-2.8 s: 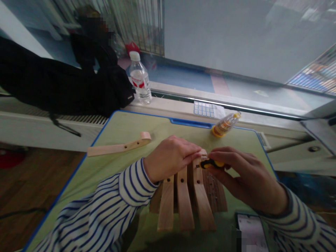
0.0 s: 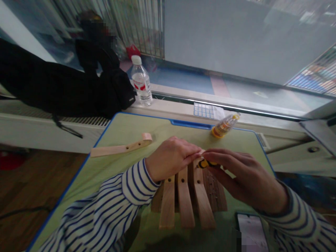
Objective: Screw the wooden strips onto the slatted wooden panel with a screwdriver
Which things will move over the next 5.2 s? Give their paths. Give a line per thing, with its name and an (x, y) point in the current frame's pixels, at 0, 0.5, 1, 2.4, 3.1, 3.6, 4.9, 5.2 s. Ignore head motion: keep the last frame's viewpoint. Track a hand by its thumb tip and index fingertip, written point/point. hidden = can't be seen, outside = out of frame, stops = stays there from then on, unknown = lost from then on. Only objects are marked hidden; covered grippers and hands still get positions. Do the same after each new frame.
right hand: (214, 172)/(203, 158) (211, 172)/(204, 159) (216, 171)/(205, 158) (217, 171)/(203, 155) (212, 170)/(209, 161) (213, 172)/(203, 156) stops

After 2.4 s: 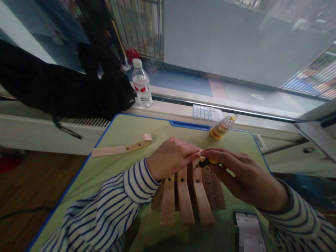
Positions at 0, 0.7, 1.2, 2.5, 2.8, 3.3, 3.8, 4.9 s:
right hand: (215, 170)/(202, 154) (211, 168)/(208, 160) (212, 170)/(202, 155) (208, 170)/(201, 157) (215, 171)/(201, 155) (211, 169)/(205, 158) (210, 171)/(200, 157) (209, 168)/(204, 157)

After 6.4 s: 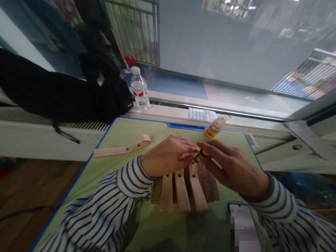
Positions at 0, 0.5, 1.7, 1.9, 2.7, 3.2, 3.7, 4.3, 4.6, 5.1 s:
left hand: (196, 158)/(201, 157) (203, 161)/(196, 161) (202, 161)/(200, 159) (201, 161)/(199, 161) (202, 162)/(200, 159) (201, 159)/(197, 163) (203, 160)/(200, 157) (203, 160)/(198, 161) (203, 161)/(198, 163) (203, 161)/(200, 158)
right hand: (204, 161)/(196, 146) (203, 160)/(195, 146) (204, 158)/(198, 147) (204, 159)/(201, 151) (205, 160)/(195, 149) (201, 160)/(200, 153) (203, 159)/(197, 142) (204, 160)/(199, 150) (202, 161)/(200, 152) (206, 161)/(198, 150)

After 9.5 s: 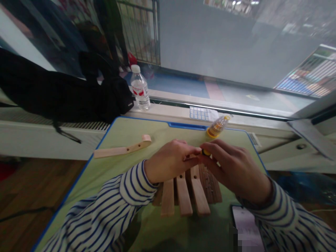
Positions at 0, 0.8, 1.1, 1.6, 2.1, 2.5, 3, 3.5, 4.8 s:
left hand: (204, 162)/(199, 162) (204, 160)/(200, 163) (202, 159)/(198, 163) (204, 162)/(200, 155) (204, 163)/(200, 156) (200, 161)/(203, 159) (203, 163)/(200, 155) (203, 163)/(200, 157) (203, 163)/(202, 159)
right hand: (201, 159)/(200, 153) (202, 161)/(199, 153) (201, 160)/(199, 152) (211, 159)/(197, 147) (210, 160)/(199, 150) (205, 158)/(202, 150) (210, 161)/(197, 146) (209, 161)/(198, 150) (213, 162)/(197, 155)

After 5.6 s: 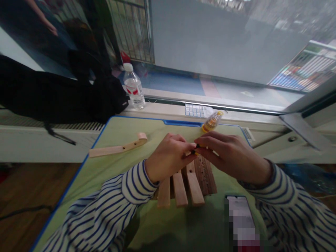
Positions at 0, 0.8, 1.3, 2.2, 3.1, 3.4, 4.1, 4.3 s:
yellow and black screwdriver: (197, 148) (197, 147) (200, 145) (193, 149) (192, 142) stops
left hand: (197, 156)/(196, 153) (199, 157)/(194, 154) (196, 156)/(196, 151) (195, 156)/(195, 154) (190, 146)/(194, 144) stops
right hand: (200, 152)/(196, 146) (201, 153)/(195, 147) (197, 152)/(195, 145) (199, 155)/(188, 145) (203, 147)/(189, 140) (204, 147)/(190, 142) (201, 149)/(188, 143) (200, 149)/(188, 142)

